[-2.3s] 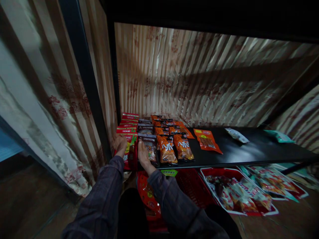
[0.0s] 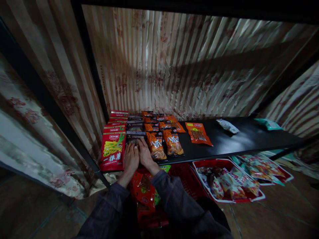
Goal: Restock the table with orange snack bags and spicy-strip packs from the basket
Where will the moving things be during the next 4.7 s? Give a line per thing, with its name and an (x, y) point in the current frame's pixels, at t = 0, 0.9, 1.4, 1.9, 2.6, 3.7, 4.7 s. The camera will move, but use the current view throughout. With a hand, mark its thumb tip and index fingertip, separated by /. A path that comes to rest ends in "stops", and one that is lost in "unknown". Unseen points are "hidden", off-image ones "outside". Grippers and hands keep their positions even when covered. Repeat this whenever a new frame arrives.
right hand: (138, 147)/(136, 139) (142, 136)/(141, 133) (169, 138)/(166, 134) (166, 138)/(164, 134) (163, 137)/(162, 134) (160, 145)/(161, 138) (171, 147)/(170, 139)

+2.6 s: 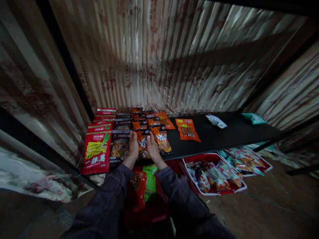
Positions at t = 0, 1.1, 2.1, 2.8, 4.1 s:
left hand: (133, 133)/(133, 131) (135, 140)/(135, 135) (151, 152)/(148, 140) (150, 151)/(148, 140) (151, 153)/(150, 141)
right hand: (149, 136)/(149, 131) (146, 144)/(148, 136) (158, 145)/(158, 136) stops

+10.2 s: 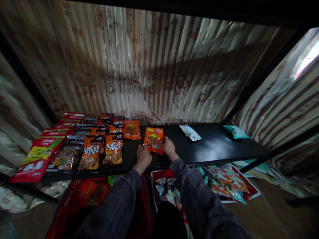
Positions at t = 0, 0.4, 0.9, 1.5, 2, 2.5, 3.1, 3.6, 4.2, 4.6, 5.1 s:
orange spicy-strip pack with yellow sticker: (154, 141) (154, 140) (150, 148) (148, 152) (144, 164) (143, 167) (153, 162) (144, 153) (145, 154) (143, 151) (135, 161)
left hand: (147, 152)/(145, 145) (147, 153)/(146, 146) (144, 147)/(142, 149) (139, 151)/(138, 151) (134, 154)/(133, 158) (134, 153)/(133, 160) (144, 175)/(143, 173) (136, 169)/(135, 166) (138, 172)/(136, 165) (144, 163)/(141, 153) (126, 158)/(130, 158)
right hand: (161, 142)/(163, 137) (161, 145)/(167, 137) (160, 151)/(163, 142) (158, 157)/(159, 146) (154, 161)/(153, 159) (153, 159)/(154, 160) (163, 152)/(162, 152) (153, 178)/(155, 169) (154, 179)/(157, 173) (154, 183)/(151, 172) (149, 192)/(150, 176)

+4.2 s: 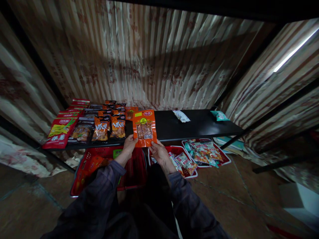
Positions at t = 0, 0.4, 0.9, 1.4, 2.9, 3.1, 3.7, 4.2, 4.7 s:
orange spicy-strip pack with yellow sticker: (145, 128) (143, 124) (137, 132) (139, 137) (144, 134) (145, 135) (144, 127) (139, 115) (134, 113)
left hand: (140, 139)/(138, 135) (144, 129)/(141, 124) (131, 129)/(133, 130) (131, 129)/(132, 129) (140, 146)/(139, 138) (141, 146)/(141, 138) (140, 134)/(138, 127) (136, 124)/(136, 118) (135, 124)/(135, 117)
right hand: (151, 142)/(153, 139) (150, 142)/(148, 135) (147, 146)/(148, 138) (149, 146)/(149, 143) (152, 147)/(153, 142) (154, 144)/(153, 142) (151, 133)/(151, 132) (145, 120)/(145, 119) (140, 117)/(139, 115)

